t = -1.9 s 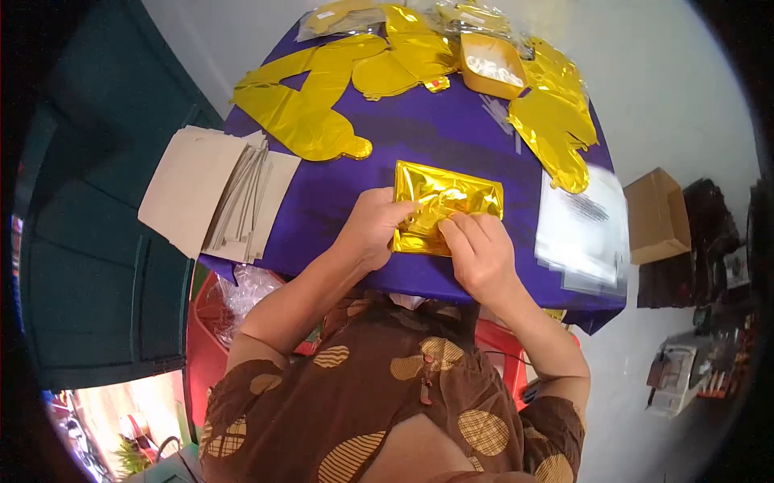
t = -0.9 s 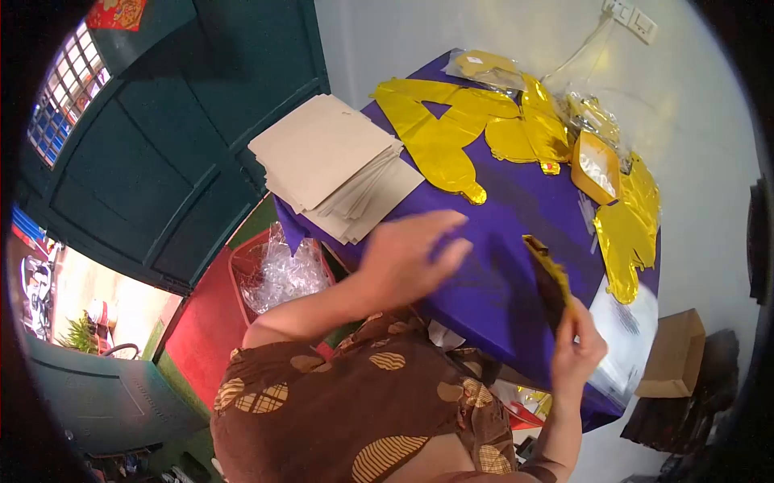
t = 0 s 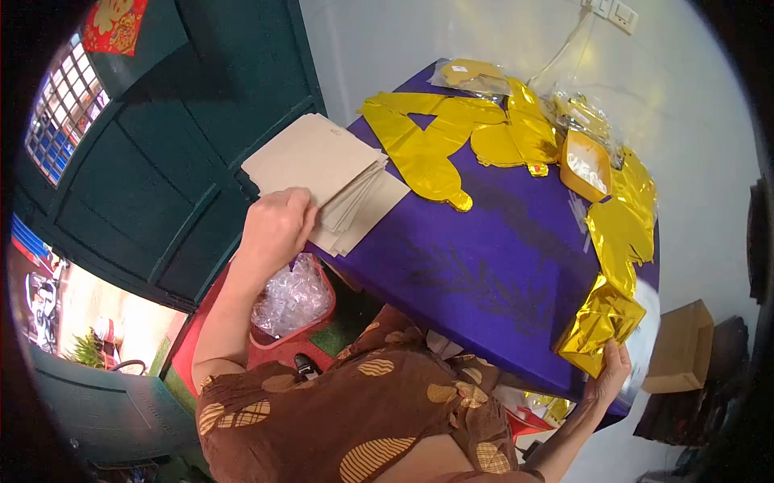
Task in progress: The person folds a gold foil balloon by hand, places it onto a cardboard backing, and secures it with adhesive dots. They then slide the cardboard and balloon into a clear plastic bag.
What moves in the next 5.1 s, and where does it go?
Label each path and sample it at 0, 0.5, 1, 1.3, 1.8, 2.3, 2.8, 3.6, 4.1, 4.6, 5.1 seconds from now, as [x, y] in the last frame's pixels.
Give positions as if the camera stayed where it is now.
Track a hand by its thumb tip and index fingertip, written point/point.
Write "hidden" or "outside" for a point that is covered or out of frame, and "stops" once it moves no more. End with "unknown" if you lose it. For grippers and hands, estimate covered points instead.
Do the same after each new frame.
folded gold foil balloon: [600, 326] [600, 331] [600, 329] [600, 330] [604, 337] [600, 342] [596, 344] [596, 344] [600, 341] [549, 294] [517, 285]
cardboard backing card with hang slot: [311, 161] [321, 171] [319, 171] [308, 153] [463, 228] [505, 280] stops
left hand: [310, 210]/[304, 205] [334, 121]/[340, 117] [330, 127]/[331, 126] [308, 96]/[315, 93] [496, 173]/[486, 167] [542, 234]/[535, 226] [568, 195]/[559, 193] [585, 153]/[581, 147] [583, 212]/[578, 213] [503, 224]/[501, 225] [511, 301]/[534, 244]
right hand: [612, 339]/[608, 330] [612, 341]/[608, 330] [611, 340]/[608, 327] [611, 341]/[608, 328] [612, 349]/[611, 333] [611, 351]/[607, 337] [611, 353]/[605, 339] [610, 354]/[605, 339] [611, 350]/[608, 337] [571, 290]/[566, 287] [519, 264]/[513, 260]

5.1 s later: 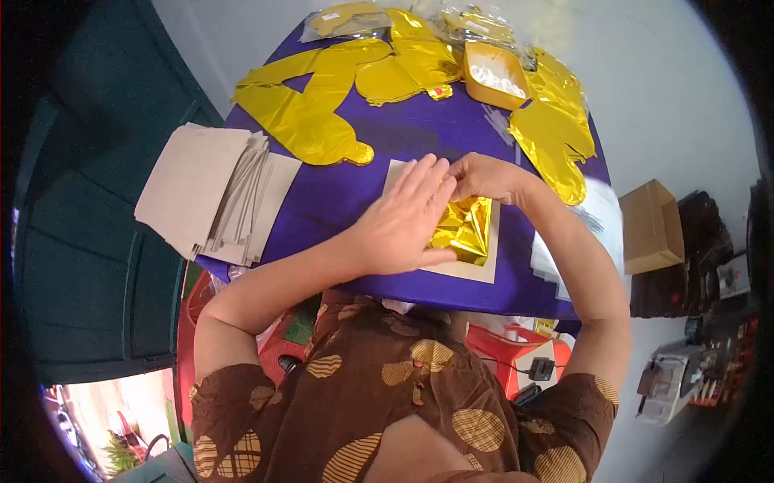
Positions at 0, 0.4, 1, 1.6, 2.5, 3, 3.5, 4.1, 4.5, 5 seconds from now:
left hand: [448, 248]/[453, 178] [452, 259]/[452, 185] [453, 260]/[459, 196] [446, 262]/[454, 191] [456, 267]/[487, 206] [455, 265]/[487, 215] [451, 265]/[482, 214] [453, 269]/[486, 223] stops
right hand: [446, 201]/[438, 199] [463, 186]/[455, 180] [483, 210]/[492, 180] [450, 258]/[464, 199] [498, 231]/[497, 200] [496, 278]/[486, 256] [494, 263]/[474, 249] [492, 261]/[475, 258] [495, 265]/[481, 259] [502, 266]/[486, 258]

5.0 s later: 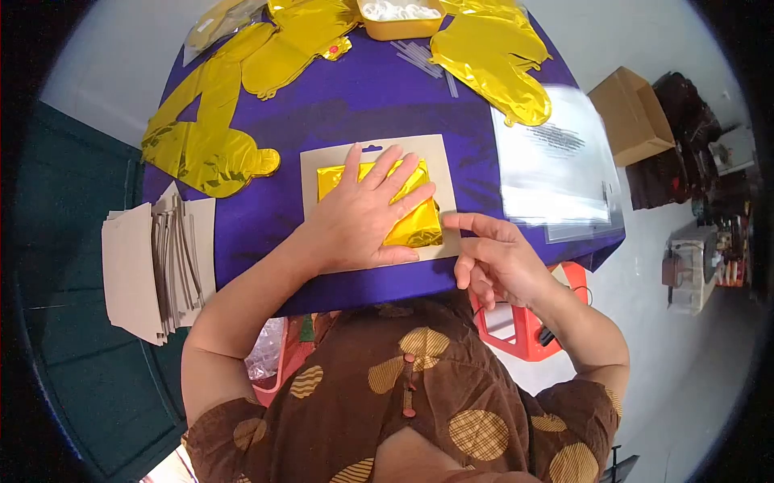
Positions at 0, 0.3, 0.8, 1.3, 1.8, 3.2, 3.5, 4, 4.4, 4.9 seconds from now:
folded gold foil balloon: [379, 203] [378, 203] [378, 202] [379, 202] [378, 203] [379, 208] [397, 236] [386, 237] [383, 236] [378, 209]
right hand: [463, 239]/[445, 228] [461, 233]/[441, 212] [477, 250]/[442, 224] [476, 228]/[444, 216] [467, 232]/[452, 225] [472, 344]/[459, 324] [452, 310]/[414, 310] [453, 342]/[426, 335] [439, 298]/[478, 227] [441, 295]/[469, 222]

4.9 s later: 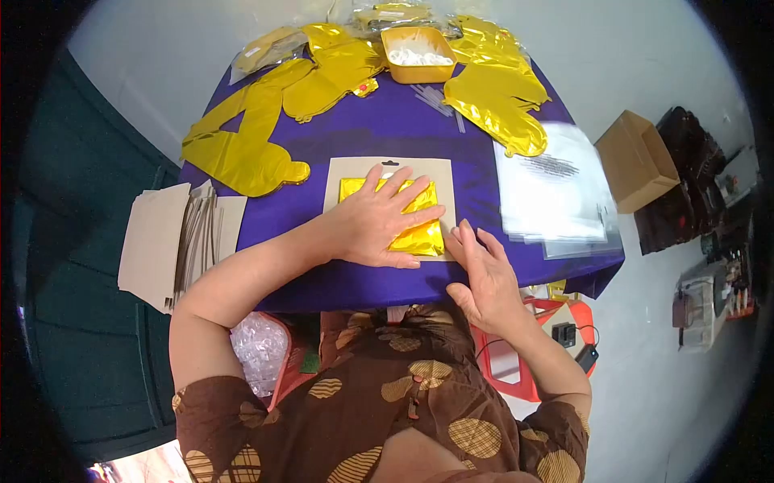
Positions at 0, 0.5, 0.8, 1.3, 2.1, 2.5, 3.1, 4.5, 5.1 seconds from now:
folded gold foil balloon: [391, 216] [390, 214] [389, 212] [386, 213] [376, 207] [371, 215] [377, 217] [392, 212] [392, 213]
cardboard backing card with hang slot: [389, 208] [388, 207] [384, 206] [381, 205] [378, 205] [371, 206] [377, 207] [391, 206] [390, 207]
small white coil of adhesive dots: [389, 173] [389, 173] [389, 173] [392, 171] [382, 173] [382, 173] [382, 173] [392, 169] [464, 164]
left hand: [413, 263]/[441, 209] [417, 259]/[439, 207] [417, 259]/[441, 208] [415, 258]/[438, 205] [408, 244]/[425, 179] [352, 161]/[370, 134] [380, 192]/[370, 160] [404, 243]/[381, 174] [399, 251]/[387, 176]
right hand: [442, 290]/[468, 223] [465, 221]/[463, 186] [414, 154]/[408, 151] [388, 148]/[390, 147] [374, 227]/[405, 160] [365, 260]/[380, 189] [367, 261]/[380, 192] [400, 166]/[404, 163] [468, 159]/[472, 170]

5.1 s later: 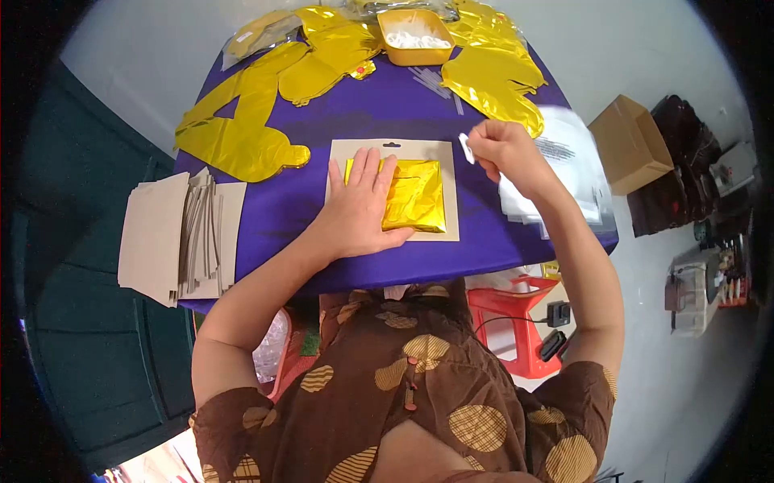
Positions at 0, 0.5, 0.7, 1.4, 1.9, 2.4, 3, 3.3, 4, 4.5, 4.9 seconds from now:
small white coil of adhesive dots: [466, 147] [449, 250] [443, 241] [445, 239] [451, 283] [469, 249] [443, 230] [411, 213] hidden hidden hidden
left hand: [401, 232]/[388, 158] [403, 244]/[390, 164] [406, 244]/[390, 164] [403, 248]/[410, 196] [405, 246]/[409, 194] [391, 233]/[406, 186] [390, 210]/[399, 170] [391, 210]/[399, 171] [415, 267]/[426, 203] [412, 229]/[420, 161] [406, 230]/[420, 160]
right hand: [469, 142]/[473, 153] [453, 238]/[456, 230] [444, 232]/[449, 227] [445, 228]/[450, 227] [456, 273]/[454, 265] [472, 242]/[476, 249] [453, 225]/[451, 234] [457, 208]/[454, 195] [421, 219]/[430, 166] [414, 223]/[417, 170] [414, 225]/[419, 169]

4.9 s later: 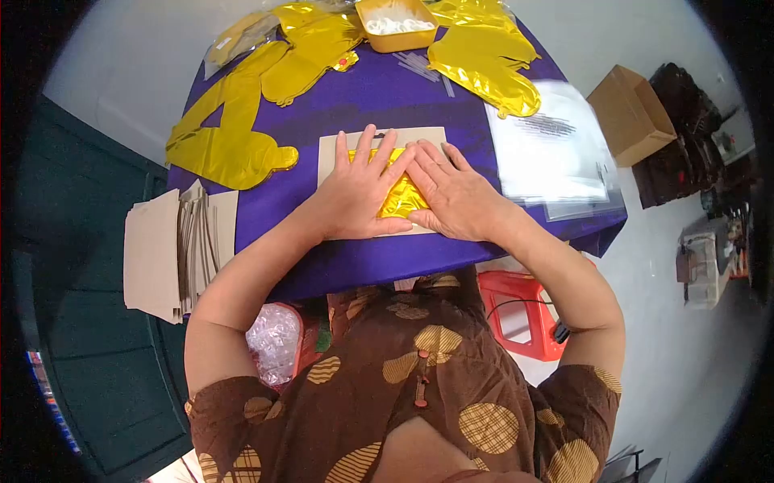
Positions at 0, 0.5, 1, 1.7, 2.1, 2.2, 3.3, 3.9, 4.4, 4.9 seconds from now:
left hand: [403, 224]/[411, 149] [421, 229]/[409, 156] [410, 227]/[409, 157] [407, 224]/[420, 168] [410, 227]/[426, 173] stops
right hand: [411, 217]/[410, 159] [434, 208]/[417, 159] [466, 211]/[448, 201] [460, 212]/[447, 199] [459, 189]/[435, 209] [458, 184]/[439, 211] [455, 195]/[435, 192] [461, 195]/[445, 199] [458, 204]/[450, 206] [429, 272]/[434, 204]

